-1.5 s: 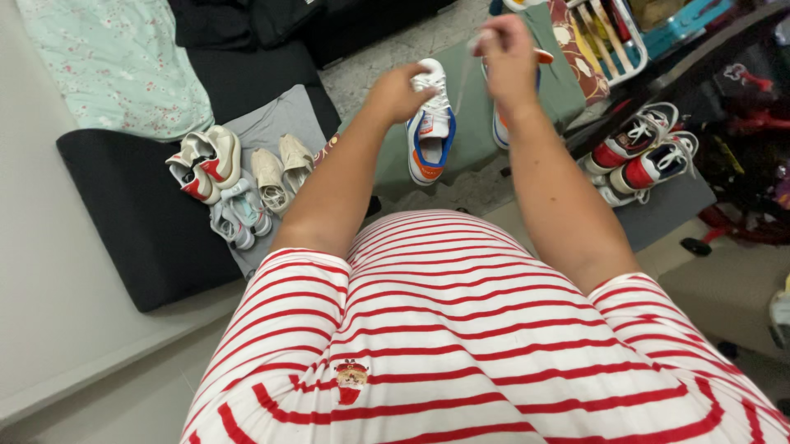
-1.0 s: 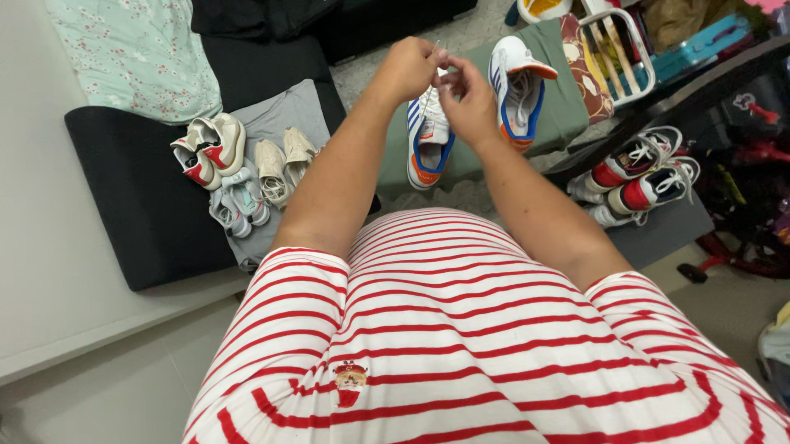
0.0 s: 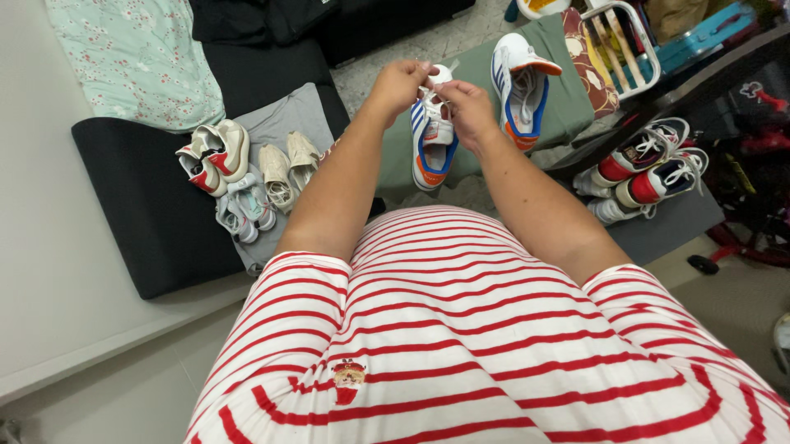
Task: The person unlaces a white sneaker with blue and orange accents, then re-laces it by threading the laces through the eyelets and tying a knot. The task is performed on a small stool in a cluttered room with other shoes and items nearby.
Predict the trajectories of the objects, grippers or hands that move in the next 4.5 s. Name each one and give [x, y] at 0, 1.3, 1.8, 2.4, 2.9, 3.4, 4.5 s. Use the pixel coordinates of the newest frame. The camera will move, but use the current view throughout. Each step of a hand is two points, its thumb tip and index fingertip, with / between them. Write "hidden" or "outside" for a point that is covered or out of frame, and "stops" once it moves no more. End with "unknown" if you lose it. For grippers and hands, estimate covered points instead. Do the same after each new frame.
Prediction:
white sneaker with blue and orange accents: [433, 131] [440, 139] [446, 134] [454, 135] [455, 139] [449, 140] [445, 133]
left hand: [427, 67]/[436, 76] [446, 84]/[440, 94] [415, 109]/[410, 105] [440, 129]/[444, 110] [435, 127]/[434, 120] [453, 109]/[451, 102] [452, 109]/[454, 106]
right hand: [441, 86]/[438, 89] [444, 96]/[450, 88] [498, 118]/[494, 114] [483, 142]/[484, 135] [490, 134]/[493, 133] [461, 103]/[462, 101] [453, 111]/[475, 70]

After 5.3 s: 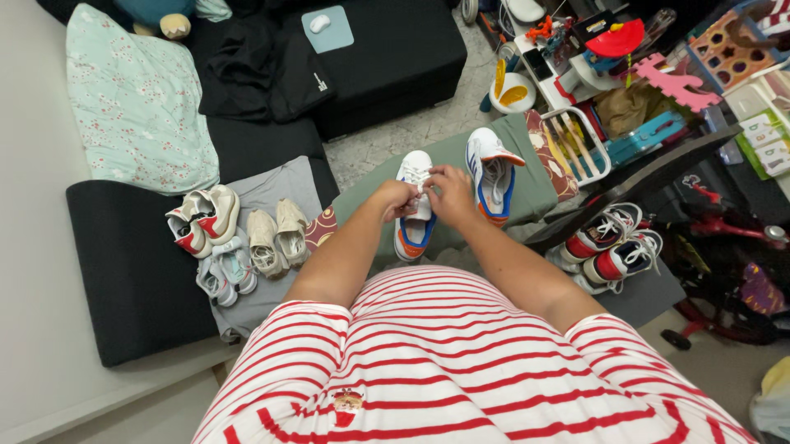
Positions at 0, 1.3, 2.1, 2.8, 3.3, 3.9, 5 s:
white sneaker with blue and orange accents: [415, 210] [409, 218] [431, 211] [533, 220] [502, 179] [431, 192] [437, 208]
white sneaker with blue and orange accents: [491, 174] [491, 174] [491, 174] [491, 174] [512, 180] [512, 178] [515, 162]
left hand: [417, 191]/[418, 195] [401, 195]/[397, 181] [417, 228]/[413, 223] [477, 227]/[481, 206] [450, 198]/[444, 184] [394, 211]/[388, 208] [481, 171]/[476, 166]
right hand: [428, 191]/[427, 185] [435, 207]/[443, 202] [429, 239]/[439, 241] [489, 243]/[500, 241] [498, 230]/[515, 195] [498, 214]/[510, 201] [505, 216]/[512, 206]

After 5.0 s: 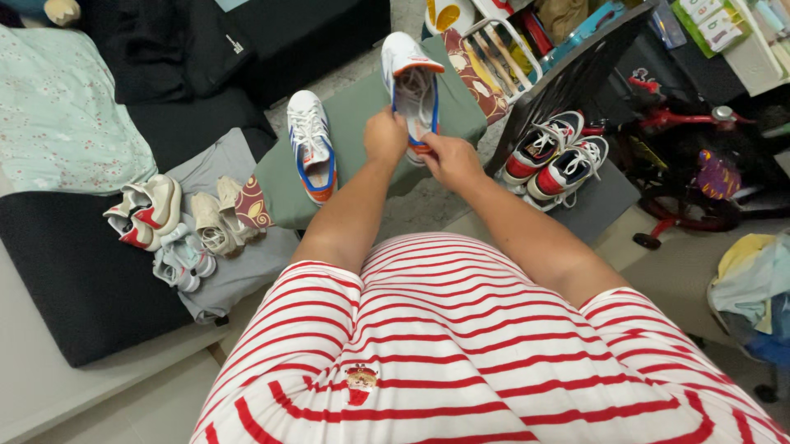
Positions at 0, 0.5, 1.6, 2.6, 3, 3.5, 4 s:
white sneaker with blue and orange accents: [412, 94] [419, 107] [382, 145] [388, 141] stops
white shoelace: [416, 94] hidden [457, 88] [419, 71] [434, 101] [445, 118] [448, 99]
left hand: [397, 114]/[393, 110] [398, 134]/[391, 124] [362, 122]/[351, 102] [399, 74]/[400, 70] [418, 76]/[428, 79] [449, 76]/[452, 84] [395, 49]/[399, 64]
right hand: [421, 154]/[424, 143] [410, 152]/[410, 113] [497, 68]/[490, 65] [475, 65]/[475, 56] [453, 89]/[453, 79] [439, 93]/[433, 65] [497, 36]/[483, 34]

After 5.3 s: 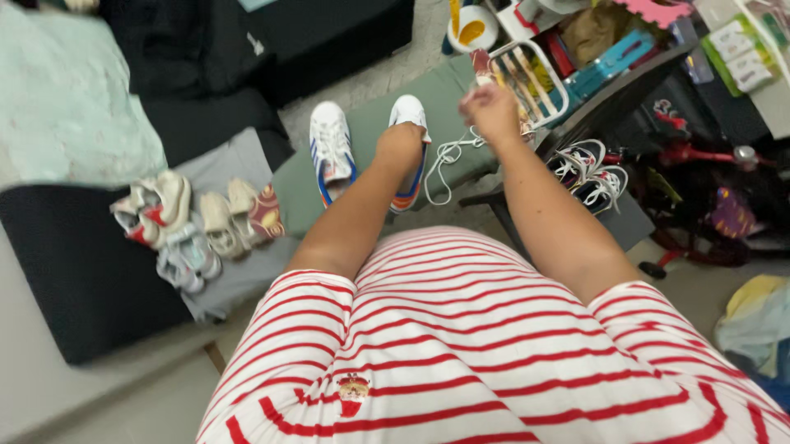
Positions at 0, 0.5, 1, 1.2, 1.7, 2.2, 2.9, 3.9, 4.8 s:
white sneaker with blue and orange accents: [409, 148] [410, 139] [399, 146] [397, 155] [420, 113] [471, 35] [477, 23] [426, 66] [435, 56]
white shoelace: [454, 150] [465, 144] [465, 143] [468, 146] [453, 150] [471, 140] [484, 136] [460, 144] [451, 148]
left hand: [416, 145]/[423, 133] [410, 153]/[417, 142] [419, 132]/[410, 146] [405, 140]/[400, 141] [424, 115]/[410, 108] [464, 49]/[456, 24] [470, 57]/[481, 25] [437, 98]/[459, 77] [414, 58]/[413, 23]
right hand: [462, 103]/[468, 99] [421, 156]/[432, 151] [412, 164]/[419, 156] [413, 162]/[417, 156] [449, 101]/[448, 99] [481, 35]/[480, 29] [498, 32]/[501, 40] [464, 71]/[467, 68] [464, 61]/[469, 53]

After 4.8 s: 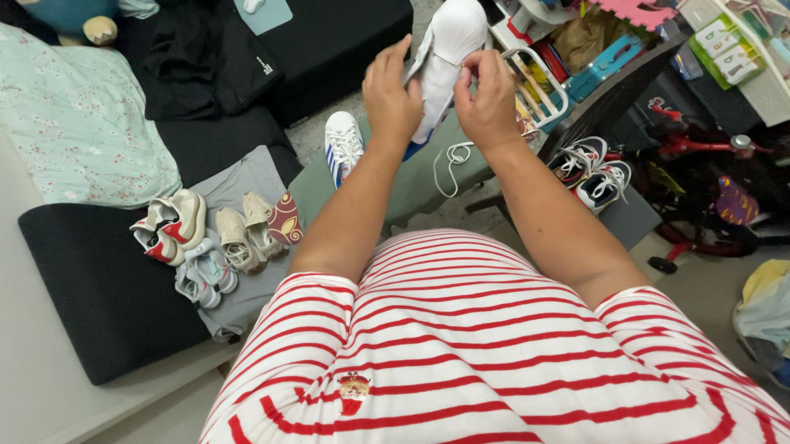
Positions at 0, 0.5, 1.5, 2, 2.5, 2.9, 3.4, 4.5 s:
white sneaker with blue and orange accents: [438, 76] [454, 102] [443, 123] [447, 122] [442, 113] [430, 116] [423, 119] [418, 115]
white shoelace: [456, 158] [461, 162] [469, 152] [471, 154] [462, 158] [457, 152] [453, 166] [455, 158]
left hand: [414, 74]/[411, 41] [430, 85]/[444, 64] [431, 91]/[436, 86] [440, 89]/[442, 75] [433, 94]/[435, 76] [422, 102]/[425, 87] [418, 104]/[421, 103] [365, 75]/[373, 77]
right hand: [463, 73]/[467, 65] [466, 62]/[466, 56] [451, 68]/[458, 52] [449, 72]/[461, 47] [440, 69]/[451, 37] [428, 83]/[427, 79] [424, 108]/[425, 106] [422, 108]/[420, 100]

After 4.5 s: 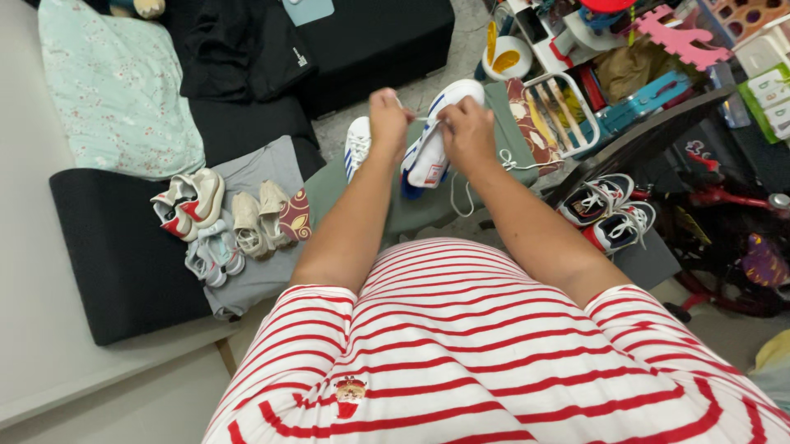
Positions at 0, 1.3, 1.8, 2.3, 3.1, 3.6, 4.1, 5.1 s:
white sneaker with blue and orange accents: [358, 150] [358, 150] [358, 150] [370, 153] [381, 162] [395, 169] [397, 179] [374, 165]
white sneaker with blue and orange accents: [438, 136] [453, 116] stops
white shoelace: [469, 179] [474, 146] [480, 143] [478, 139] [446, 109] [427, 144] [418, 174] [397, 135]
left hand: [390, 87]/[398, 90] [305, 128]/[305, 132] [322, 137]/[327, 140] [367, 142]/[372, 140] [387, 149]/[381, 152] [399, 182]/[398, 177] [415, 155]/[417, 160] [372, 128]/[372, 132]
right hand: [442, 127]/[441, 119] [466, 166]/[472, 152] [467, 185]/[464, 172] [456, 179]/[459, 171] [460, 117]/[462, 112] [441, 135]/[442, 129] [420, 168]/[420, 162] [449, 109]/[453, 110]

